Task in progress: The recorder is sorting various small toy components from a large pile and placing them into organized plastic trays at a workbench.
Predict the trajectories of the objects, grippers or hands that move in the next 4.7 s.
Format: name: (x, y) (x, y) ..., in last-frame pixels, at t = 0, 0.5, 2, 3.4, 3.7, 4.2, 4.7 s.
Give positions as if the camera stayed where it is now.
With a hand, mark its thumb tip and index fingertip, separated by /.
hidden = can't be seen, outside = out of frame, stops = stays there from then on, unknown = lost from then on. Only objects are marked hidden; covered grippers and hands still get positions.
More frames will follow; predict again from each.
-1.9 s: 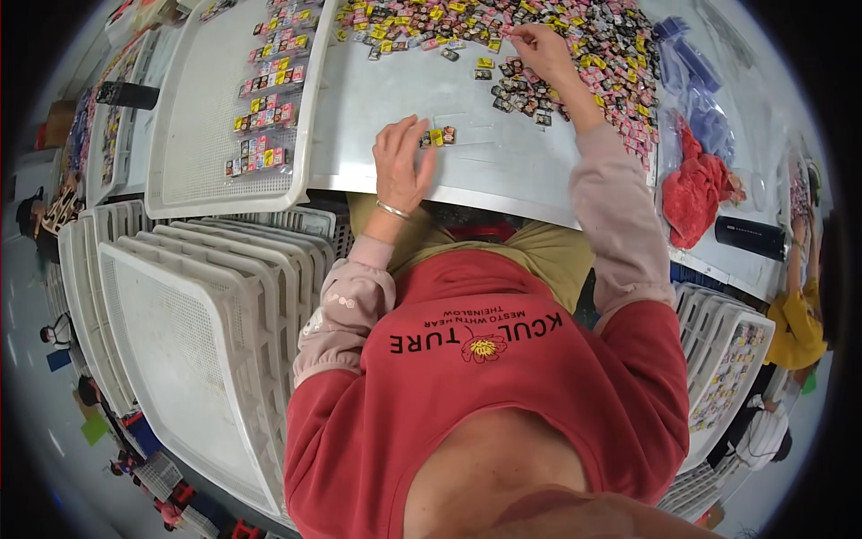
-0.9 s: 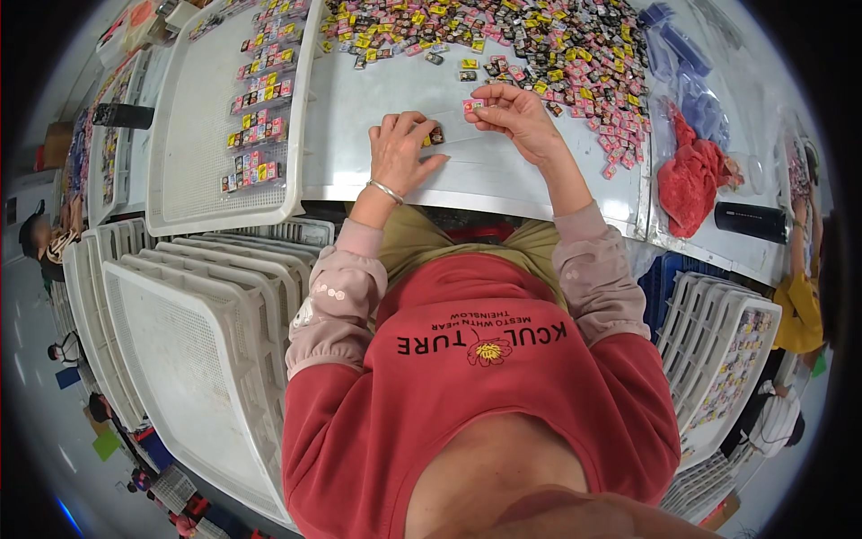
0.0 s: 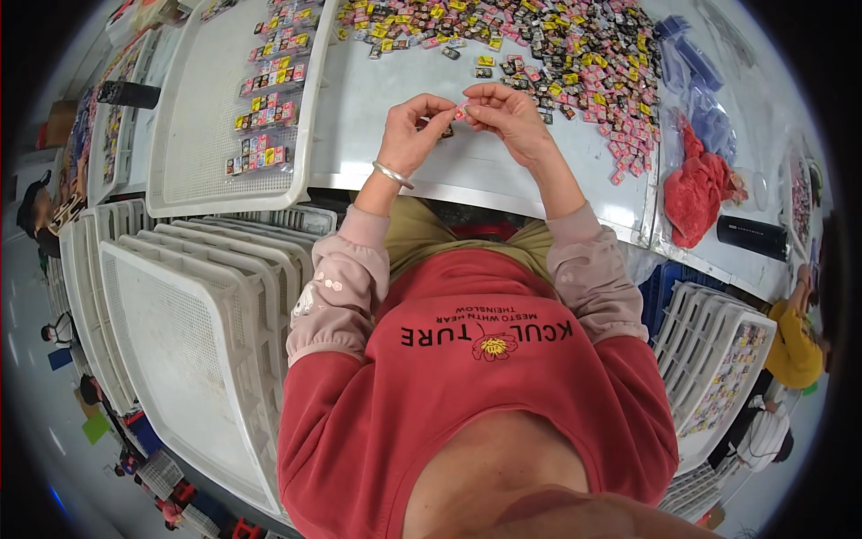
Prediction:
pink toy piece: (459, 113) (455, 128) stops
left hand: (449, 116)/(451, 108) (447, 150)/(443, 115) (433, 154)/(441, 143) (436, 155)/(423, 113) (454, 155)/(456, 127) (445, 154)/(453, 131) (449, 159)/(453, 131)
right hand: (471, 108)/(464, 98) (461, 122)/(456, 117) (454, 124)/(451, 120) (476, 151)/(482, 114) (508, 137)/(512, 113) (549, 25)/(544, 16) (548, 38)/(542, 27)

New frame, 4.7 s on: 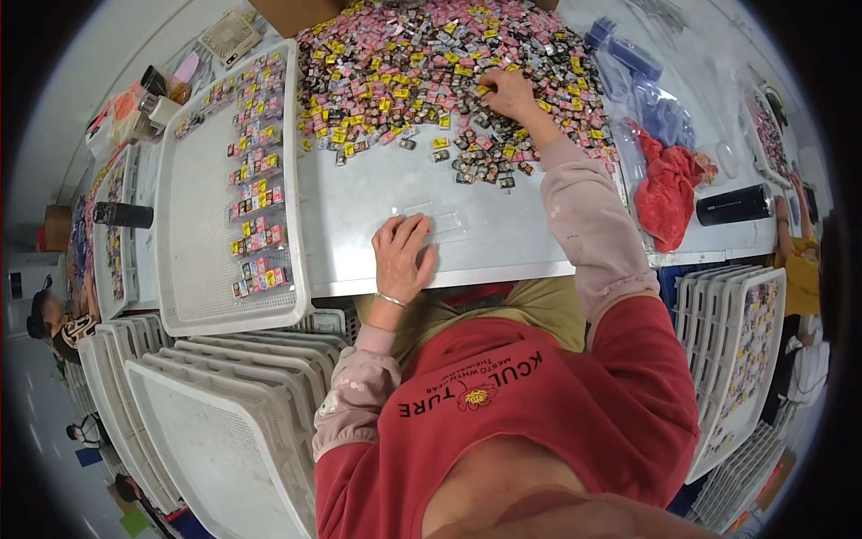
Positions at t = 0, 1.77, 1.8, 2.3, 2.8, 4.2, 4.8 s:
gray toy piece: (482, 89) (436, 214) (436, 214) (438, 226) stops
black toy piece: hidden hidden hidden hidden hidden (481, 195) (447, 222)
right hand: (488, 95)/(480, 85) (445, 209)/(442, 202) (445, 208)/(442, 201) (451, 222)/(442, 215) (447, 217)/(440, 218) (482, 206)/(473, 189) (454, 227)/(454, 221)

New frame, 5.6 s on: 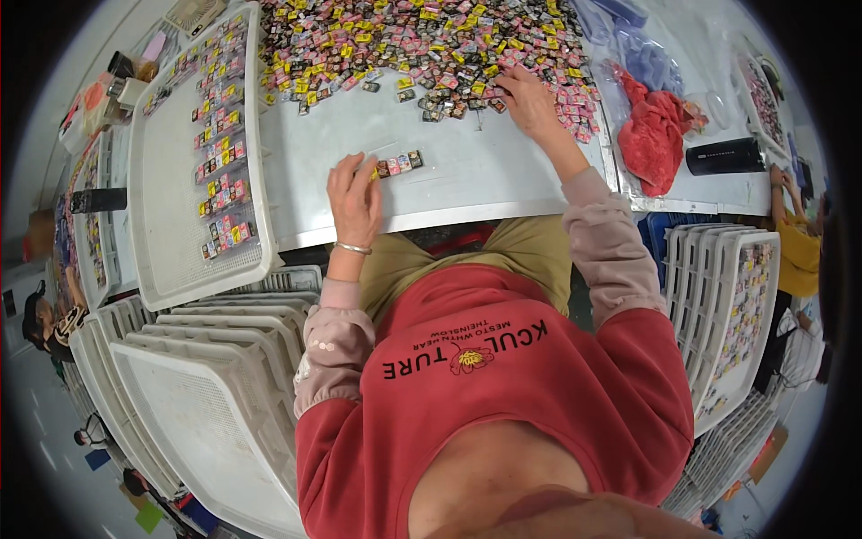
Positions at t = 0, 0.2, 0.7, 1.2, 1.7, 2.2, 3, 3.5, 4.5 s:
pink toy piece: hidden hidden (502, 87) (460, 116) (421, 152) (407, 154) (416, 155) (431, 182) (413, 155)
left hand: (374, 181)/(375, 158) (352, 188)/(355, 171) (344, 185)/(348, 170) (408, 177)/(403, 151) (420, 179)/(420, 159) stops
right hand: (507, 90)/(501, 79) (508, 97)/(501, 82) (501, 94)/(500, 87) (465, 116)/(464, 109) (430, 144)/(425, 137) (421, 159)/(414, 149) (419, 147)/(415, 144) (436, 172)/(431, 166) (417, 147)/(419, 141)

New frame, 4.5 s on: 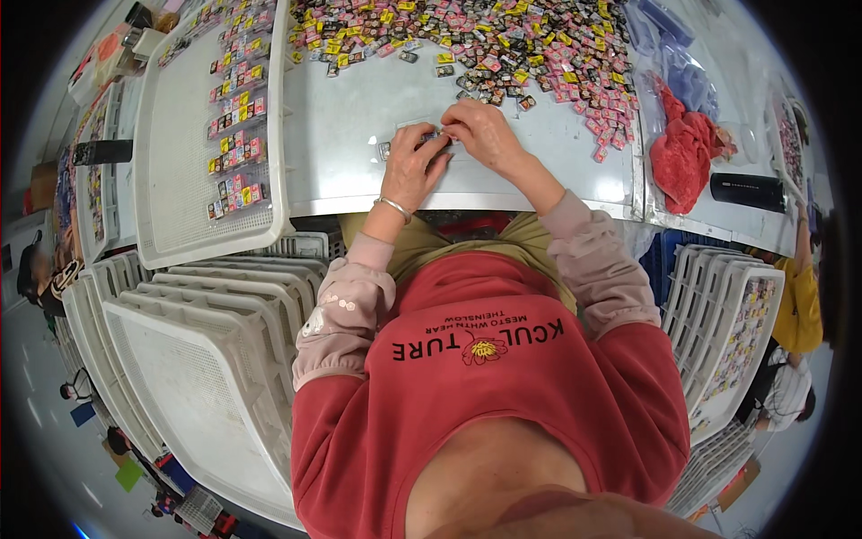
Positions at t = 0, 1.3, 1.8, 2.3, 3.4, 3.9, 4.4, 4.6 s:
yellow toy piece: (444, 58) (444, 58) (444, 58) (444, 58) (423, 88) (410, 125) (423, 113) (406, 121)
left hand: (445, 155)/(447, 138) (446, 155)/(445, 135) (444, 155)/(442, 139) (445, 155)/(443, 137) (401, 158)/(388, 134) (411, 160)/(409, 143) stops
right hand: (449, 124)/(451, 119) (452, 138)/(449, 126) (455, 137)/(450, 125) (456, 144)/(450, 131) (424, 93)/(419, 78) (412, 118)/(415, 114) (421, 106)/(416, 102) (411, 115)/(407, 110)

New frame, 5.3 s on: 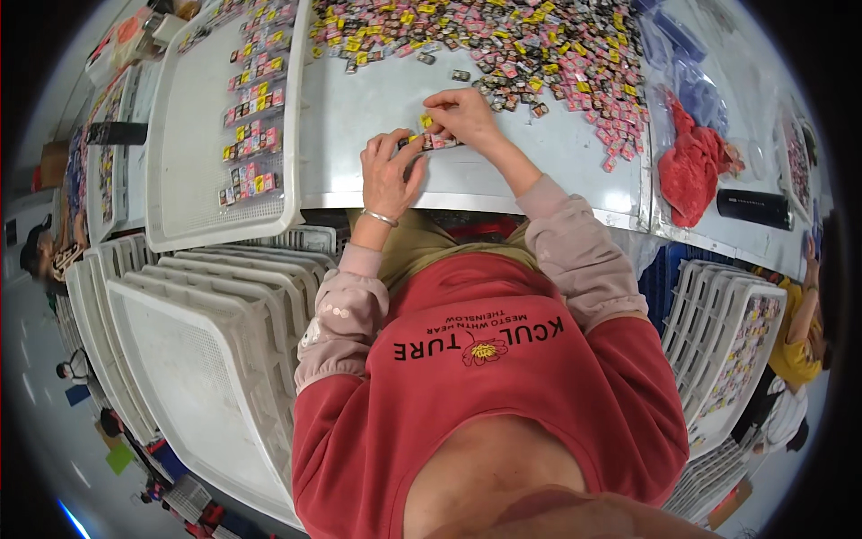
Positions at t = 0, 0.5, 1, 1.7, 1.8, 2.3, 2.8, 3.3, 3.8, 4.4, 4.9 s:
black toy piece: hidden hidden (475, 98) (482, 92) (479, 94) (454, 107) (442, 107) (431, 106) (433, 117) stops
left hand: (420, 161)/(421, 141) (422, 161)/(422, 141) (421, 161)/(420, 140) (415, 127)/(416, 115) (415, 127)/(417, 116) (416, 129)/(413, 111) (414, 129)/(412, 116) (423, 112)/(425, 107) (432, 155)/(425, 132) (432, 160)/(426, 132) (456, 169)/(445, 121)
right hand: (430, 114)/(424, 112) (427, 128)/(422, 121) (477, 100)/(467, 93) (488, 86)/(480, 82) (485, 86)/(475, 81) (461, 97)/(455, 92) (449, 99)/(443, 94) (444, 98)/(436, 92) (440, 111)/(436, 104) (459, 101)/(450, 96) (504, 107)/(495, 98)

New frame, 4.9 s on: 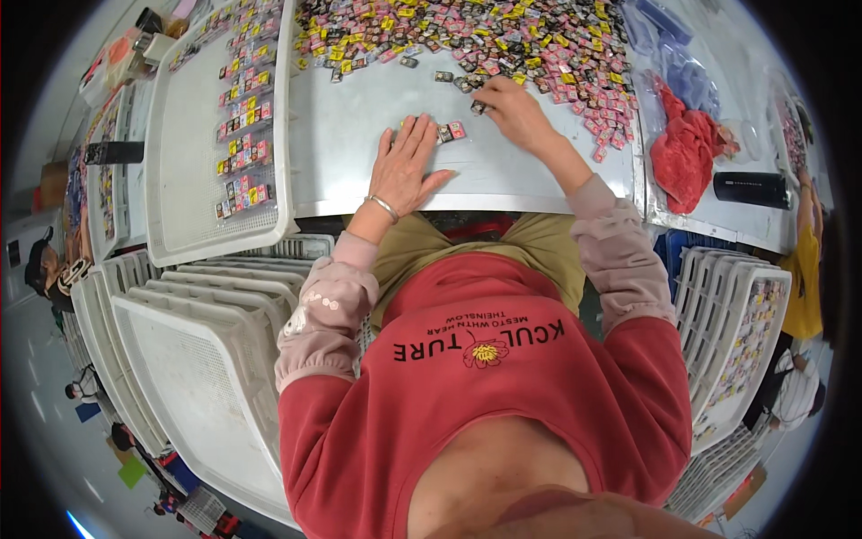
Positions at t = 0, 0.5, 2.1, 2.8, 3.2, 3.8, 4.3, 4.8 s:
clear plastic blister tray: (428, 131) (420, 136) (426, 132) (424, 135) (422, 136) (422, 132) (409, 50) (194, 40)
gray toy piece: hidden (520, 59) (430, 115) (428, 122) (428, 123) (428, 123) hidden hidden
left hand: (445, 170)/(430, 124) (409, 161)/(389, 126) (425, 160)/(416, 127) (424, 161)/(414, 129) (407, 164)/(396, 129) (390, 150)/(379, 150) (359, 61)/(369, 61) (176, 54)/(182, 50)
right hand: (489, 105)/(480, 97) (520, 67)/(518, 61) (436, 111)/(433, 105) (439, 123)/(432, 119) (472, 108)/(453, 99) (460, 149)/(451, 112) (450, 63)/(445, 37) (347, 105)/(332, 86)

